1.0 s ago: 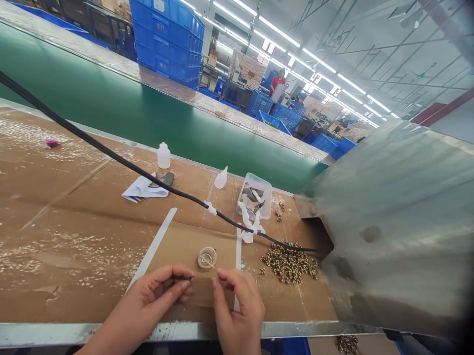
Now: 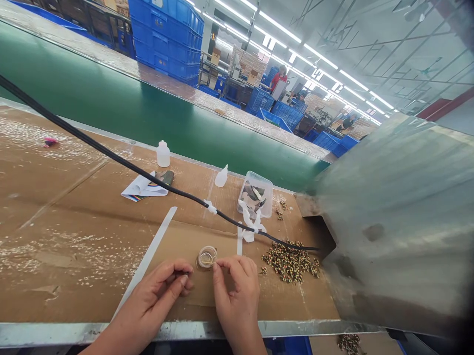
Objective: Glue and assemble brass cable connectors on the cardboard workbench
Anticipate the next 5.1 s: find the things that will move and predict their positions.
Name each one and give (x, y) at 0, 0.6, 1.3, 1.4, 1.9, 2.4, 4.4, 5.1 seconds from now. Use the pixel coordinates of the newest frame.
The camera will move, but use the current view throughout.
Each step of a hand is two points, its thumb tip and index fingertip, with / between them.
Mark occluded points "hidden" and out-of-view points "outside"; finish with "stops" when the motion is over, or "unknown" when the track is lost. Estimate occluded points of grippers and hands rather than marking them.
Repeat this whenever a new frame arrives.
thin wooden toothpick: (210, 262) (221, 264) (203, 276) (203, 277) (201, 280) (210, 271) (213, 256) (211, 260)
small dark blue connector body: (184, 274) (189, 276) (188, 277) (187, 277) (187, 279) (190, 281) (191, 282) (194, 289)
left hand: (184, 276)/(191, 274) (188, 278)/(192, 271) (190, 282)/(195, 272) (189, 281)/(194, 271) (187, 283)/(191, 278) stops
right hand: (220, 267)/(215, 269) (235, 264)/(231, 271) (221, 277)/(216, 283) (220, 280)/(215, 286) (219, 287)/(212, 293) (229, 274)/(225, 281) (226, 262)/(222, 264) (269, 270)/(263, 266)

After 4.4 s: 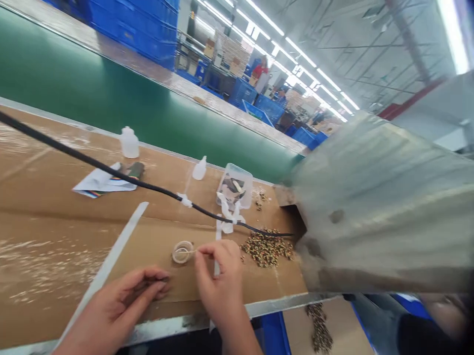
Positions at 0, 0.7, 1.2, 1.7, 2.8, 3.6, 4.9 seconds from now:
small dark blue connector body: (164, 281) (168, 288) (170, 293) (172, 292) (172, 294) (174, 300) (177, 300)
small brass connector: hidden hidden (244, 258) (190, 292) (178, 292) (179, 297) (182, 298)
right hand: (201, 256)/(197, 259) (247, 259)/(241, 256) (249, 263)/(242, 259) (192, 293)/(194, 293) (181, 294)/(177, 300) (184, 299)/(181, 306) (186, 300)/(183, 308)

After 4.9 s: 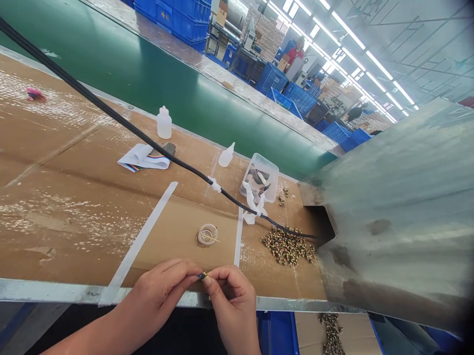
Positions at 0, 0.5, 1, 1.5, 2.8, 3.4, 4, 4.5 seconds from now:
small dark blue connector body: (200, 276) (199, 283) (198, 284) (199, 285) (202, 280) (199, 285) stops
small brass connector: (204, 275) (202, 281) (202, 282) (203, 283) (206, 280) (203, 285) stops
left hand: (192, 279)/(201, 281) (186, 284)/(200, 286) (189, 283)/(197, 291) (189, 284)/(198, 291) (196, 281)/(203, 282) (192, 283)/(198, 292) stops
right hand: (208, 277)/(205, 284) (205, 284)/(202, 291) (205, 285)/(201, 293) (206, 285)/(202, 293) (211, 283)/(206, 288) (207, 287)/(201, 293) stops

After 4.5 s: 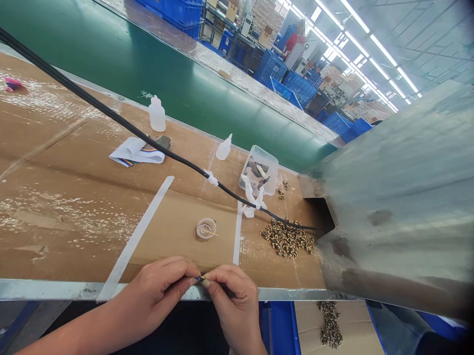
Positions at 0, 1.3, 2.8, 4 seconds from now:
left hand: (190, 279)/(198, 285) (190, 278)/(198, 286) (192, 279)/(205, 278) unknown
right hand: (207, 281)/(200, 286) (208, 280)/(200, 284) (210, 286)/(206, 284) (252, 265)/(249, 260)

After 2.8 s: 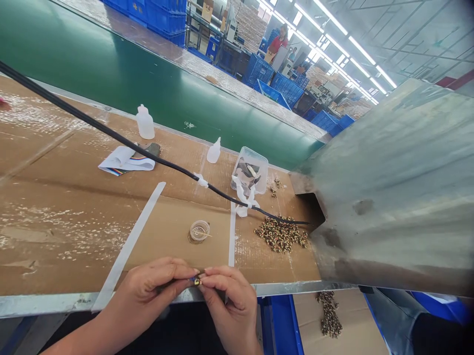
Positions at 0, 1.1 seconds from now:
right hand: (206, 286)/(200, 284) (247, 262)/(243, 258)

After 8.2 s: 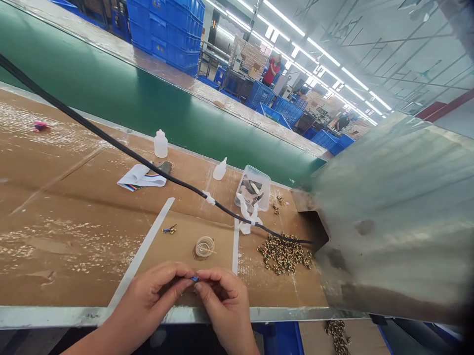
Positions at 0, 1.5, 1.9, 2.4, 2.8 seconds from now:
thin wooden toothpick: (207, 250) (208, 249) (208, 251) (204, 261) (201, 263)
small dark blue connector body: (195, 279) (189, 268) stops
left hand: (190, 282)/(195, 282) (187, 273)/(189, 270) (187, 270)/(189, 264) stops
right hand: (198, 284)/(196, 279) (215, 254)/(211, 251) (217, 253)/(213, 255) (224, 260)/(218, 266) (216, 264)/(212, 270)

